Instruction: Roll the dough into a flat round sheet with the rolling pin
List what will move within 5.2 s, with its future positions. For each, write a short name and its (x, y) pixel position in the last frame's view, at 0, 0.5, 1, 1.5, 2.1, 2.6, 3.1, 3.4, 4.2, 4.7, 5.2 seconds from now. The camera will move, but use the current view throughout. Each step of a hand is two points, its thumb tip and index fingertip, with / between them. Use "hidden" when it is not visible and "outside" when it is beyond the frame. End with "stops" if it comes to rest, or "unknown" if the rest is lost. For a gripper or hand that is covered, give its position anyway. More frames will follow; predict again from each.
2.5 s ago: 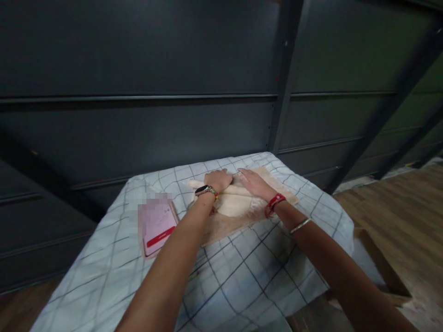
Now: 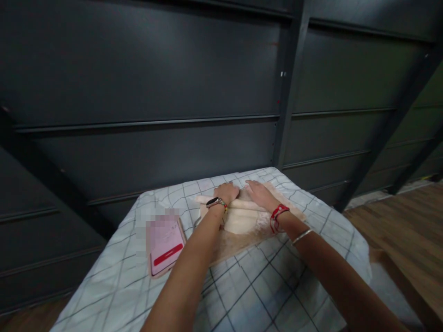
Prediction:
wooden rolling pin: (233, 203) (231, 210) (235, 212) (242, 204) (241, 204) (242, 203) (243, 210) (243, 205) (244, 209) (245, 214) (246, 207)
left hand: (236, 189)/(233, 189) (235, 200)/(232, 201) (233, 203)/(232, 200) (230, 194)/(229, 190) (232, 187)/(232, 190) (236, 194)/(236, 188) (238, 198)/(239, 191) (239, 197)/(239, 191) (240, 200)/(244, 191) stops
right hand: (247, 187)/(244, 184) (242, 204)/(236, 200) (249, 219)/(246, 213) (266, 209)/(265, 206) (254, 198)/(251, 194) (256, 200)/(249, 193) (256, 203)/(249, 194) (255, 200)/(250, 191) (255, 204)/(247, 193) stops

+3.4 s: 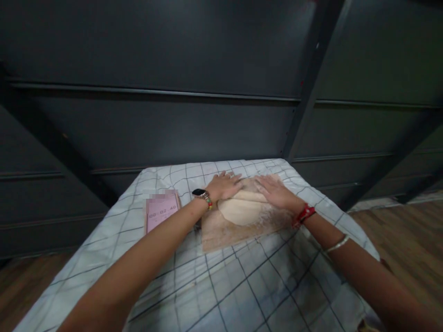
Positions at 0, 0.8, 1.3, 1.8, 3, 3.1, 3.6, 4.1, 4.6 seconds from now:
wooden rolling pin: (246, 196) (247, 200) (248, 205) (249, 198) (249, 207) (249, 214) (249, 203) (251, 212) (248, 207)
left hand: (243, 187)/(243, 181) (244, 190)/(249, 181) (244, 193)/(250, 182) (246, 194)/(248, 183) (246, 199)/(249, 186) (247, 200)/(251, 188) (245, 197)/(245, 184) stops
right hand: (260, 192)/(255, 182) (260, 196)/(252, 184) (261, 199)/(251, 188) (260, 196)/(251, 187) (261, 203)/(251, 191) (262, 206)/(253, 193) (257, 198)/(250, 186) stops

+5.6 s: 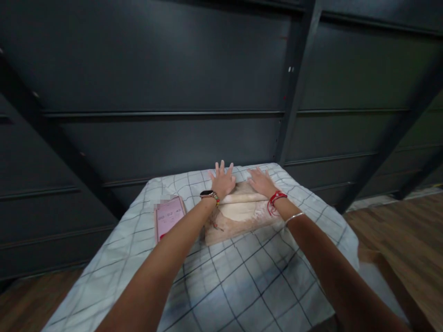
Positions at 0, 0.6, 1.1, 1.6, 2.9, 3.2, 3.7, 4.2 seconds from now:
wooden rolling pin: (243, 198) (245, 210) (243, 206) (244, 207) (243, 206) (244, 205) (246, 211) (243, 225)
left hand: (234, 176)/(232, 164) (239, 200)/(237, 190) (237, 191)/(235, 181) (238, 196)/(236, 188) (236, 195)/(231, 185) (234, 195)/(231, 186) (236, 198)/(233, 194) (239, 221)/(236, 204)
right hand: (248, 180)/(248, 170) (249, 204)/(243, 193) (247, 194)/(241, 185) (247, 198)/(243, 188) (247, 191)/(243, 180) (247, 194)/(243, 183) (248, 198)/(244, 187) (250, 228)/(251, 217)

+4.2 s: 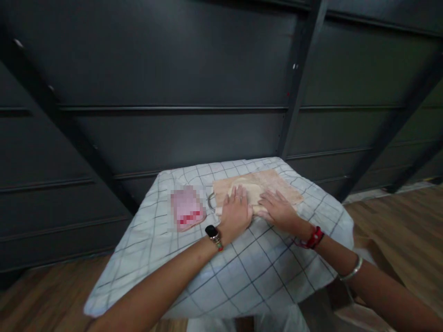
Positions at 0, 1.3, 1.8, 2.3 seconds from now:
wooden rolling pin: (252, 210) (240, 180) stops
left hand: (248, 207)/(245, 192) (231, 169)/(228, 168) (232, 179)/(230, 175) (231, 173)/(228, 172)
right hand: (258, 213)/(258, 204) (243, 169)/(244, 166) unknown

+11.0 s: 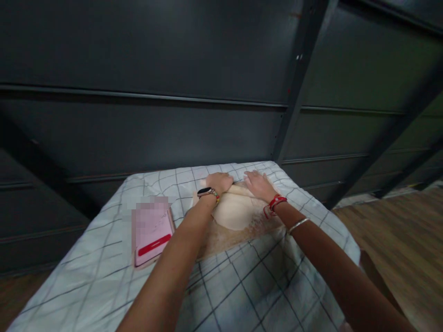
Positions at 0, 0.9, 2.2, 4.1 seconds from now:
right hand: (245, 178)/(244, 174) (244, 182)/(242, 179) (246, 193)/(243, 189) (249, 189)/(247, 186)

